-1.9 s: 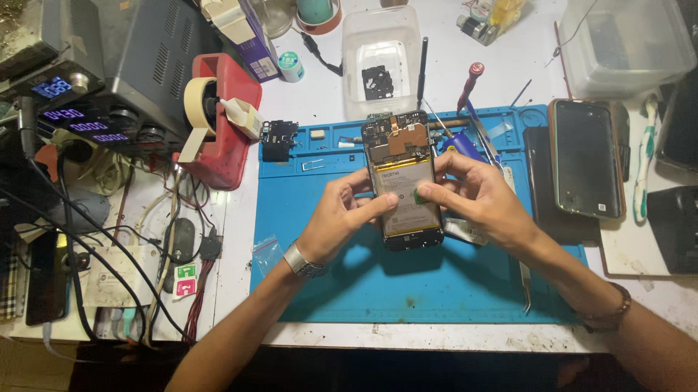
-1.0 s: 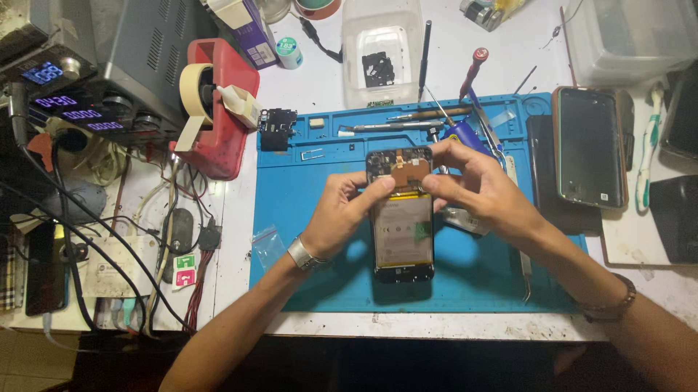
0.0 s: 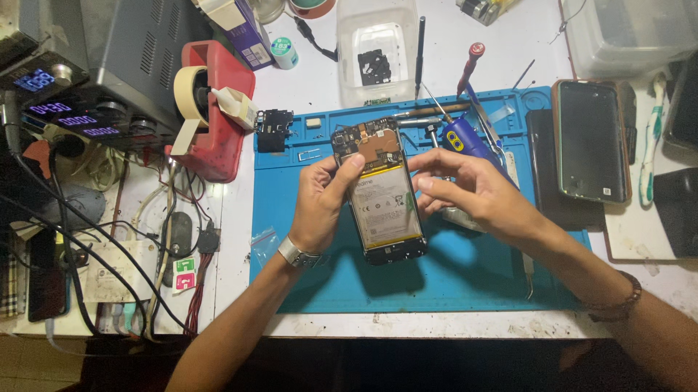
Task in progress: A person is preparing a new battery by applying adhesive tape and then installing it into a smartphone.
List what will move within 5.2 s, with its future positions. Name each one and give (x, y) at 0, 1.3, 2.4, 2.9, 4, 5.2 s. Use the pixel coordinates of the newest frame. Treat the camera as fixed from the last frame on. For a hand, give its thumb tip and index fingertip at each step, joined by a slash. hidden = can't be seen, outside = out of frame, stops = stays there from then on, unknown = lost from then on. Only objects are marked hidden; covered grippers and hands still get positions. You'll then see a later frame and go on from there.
opened smartphone with exposed battery: (380, 192) (389, 203) (396, 214) (396, 215) stops
left hand: (367, 160)/(379, 175) (382, 172)/(392, 180) (396, 184)/(402, 193) (395, 184)/(401, 195) (398, 191)/(406, 198) (398, 194)/(409, 197)
right hand: (430, 181)/(406, 173) (423, 201)/(413, 191) (429, 192)/(419, 173) (426, 195)/(417, 177) (436, 192)/(424, 180) (436, 187)/(428, 184)

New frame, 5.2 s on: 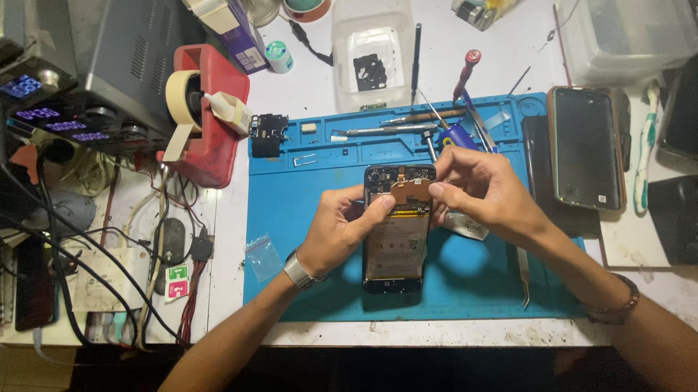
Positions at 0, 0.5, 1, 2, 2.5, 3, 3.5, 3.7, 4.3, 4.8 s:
left hand: (395, 203)/(406, 206) (394, 203)/(405, 207) (394, 203)/(406, 209) (396, 209)/(407, 213) (396, 211)/(406, 218) stops
right hand: (433, 195)/(425, 192) (434, 199)/(426, 192) (434, 199)/(426, 194) (435, 188)/(429, 199) (436, 194)/(430, 199) stops

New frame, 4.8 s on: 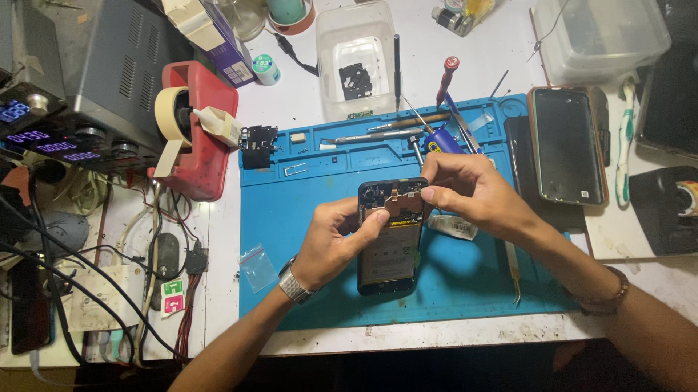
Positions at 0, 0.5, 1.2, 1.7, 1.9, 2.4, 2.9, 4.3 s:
left hand: (381, 219)/(391, 224) (380, 219)/(393, 220) (381, 220)/(393, 221) (380, 220)/(391, 223) (380, 219)/(390, 224) (382, 220)/(392, 224) (383, 221)/(393, 224) (377, 212)/(389, 202)

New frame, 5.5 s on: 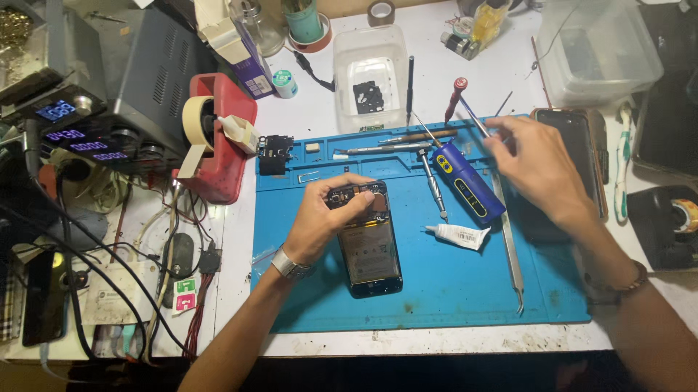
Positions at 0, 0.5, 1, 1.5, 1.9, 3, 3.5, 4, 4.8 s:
blue metal tweezers: (479, 126) (533, 104) (482, 135) (462, 194) (456, 180) (455, 179) (457, 183) (459, 183) (464, 190)
left hand: (373, 198)/(378, 194) (372, 195)/(374, 201) (372, 194)/(375, 198) (369, 194)/(377, 191) (371, 195)/(378, 191) (372, 199)/(381, 191) (371, 201)/(378, 200) (373, 203)/(377, 200) (379, 206)/(374, 212)
right hand: (485, 145)/(484, 130) (524, 137)/(541, 121) (455, 169)/(444, 145) (415, 203)/(428, 192) (422, 194)/(429, 182) (419, 196)/(425, 187) (417, 196)/(427, 192) (420, 198)/(429, 192) (421, 203)/(434, 198)

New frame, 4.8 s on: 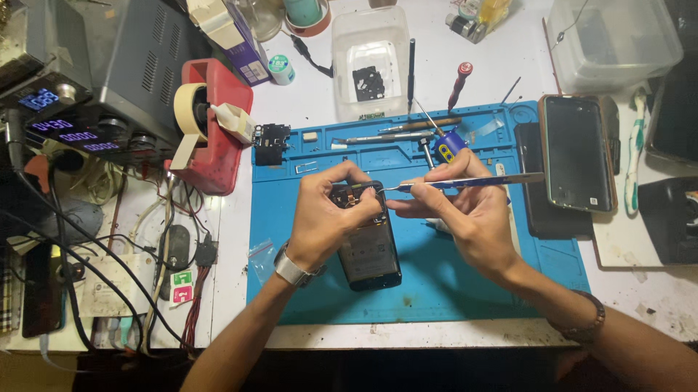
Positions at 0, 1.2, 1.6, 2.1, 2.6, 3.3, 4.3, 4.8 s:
opened smartphone with exposed battery: (365, 235) (368, 235) (377, 239) (393, 218) (393, 217) (397, 215) (393, 219) (386, 223)
blue metal tweezers: (464, 183) (482, 140) (472, 139) stops
left hand: (375, 200)/(369, 206) (374, 203)/(376, 192) (377, 211)/(382, 188) (388, 197)/(400, 192) (381, 196)/(396, 185) (390, 199)/(402, 187) (386, 198)/(396, 193) (375, 193)/(385, 196)
right hand: (418, 197)/(432, 191) (477, 144)/(485, 124) (402, 217)/(390, 199) (417, 195)/(409, 182) (412, 202)/(406, 176) (411, 202)/(406, 176) (409, 203)/(410, 178) (375, 75)/(357, 69)

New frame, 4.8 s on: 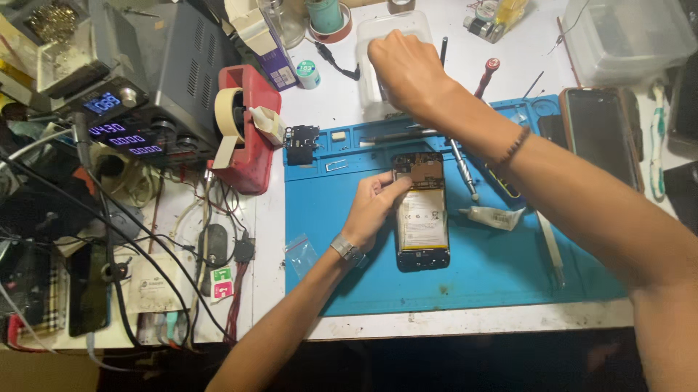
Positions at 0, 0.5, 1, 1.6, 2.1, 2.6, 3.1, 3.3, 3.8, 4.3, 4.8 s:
opened smartphone with exposed battery: (421, 212) (419, 213) (421, 213) (418, 215) (417, 212) (419, 211) (420, 214) (419, 212) (418, 210) (425, 225) (433, 235)
black motherboard cover plate: (395, 87) (391, 90) (383, 75) (405, 128) (428, 183) (421, 171) (419, 173) (418, 171) (418, 172) (432, 188) (435, 196)
left hand: (410, 184)/(419, 187) (411, 184)/(420, 188) (413, 186)/(419, 191) (410, 184)/(418, 183) (402, 178)/(387, 163) (391, 165)/(403, 177) (389, 164)/(411, 176) (391, 165)/(408, 178) (410, 177)/(417, 175) (423, 189)/(431, 184) (437, 202)/(445, 203)
right hand: (406, 74)/(388, 69) (399, 94)/(382, 67) (397, 57)/(385, 49) (427, 151)/(426, 143) (456, 200)/(447, 192) (447, 203)/(438, 175) (441, 195)/(424, 179) (444, 190)/(424, 178) (440, 204)/(429, 172) (450, 180)/(446, 190) (447, 190)/(454, 204)

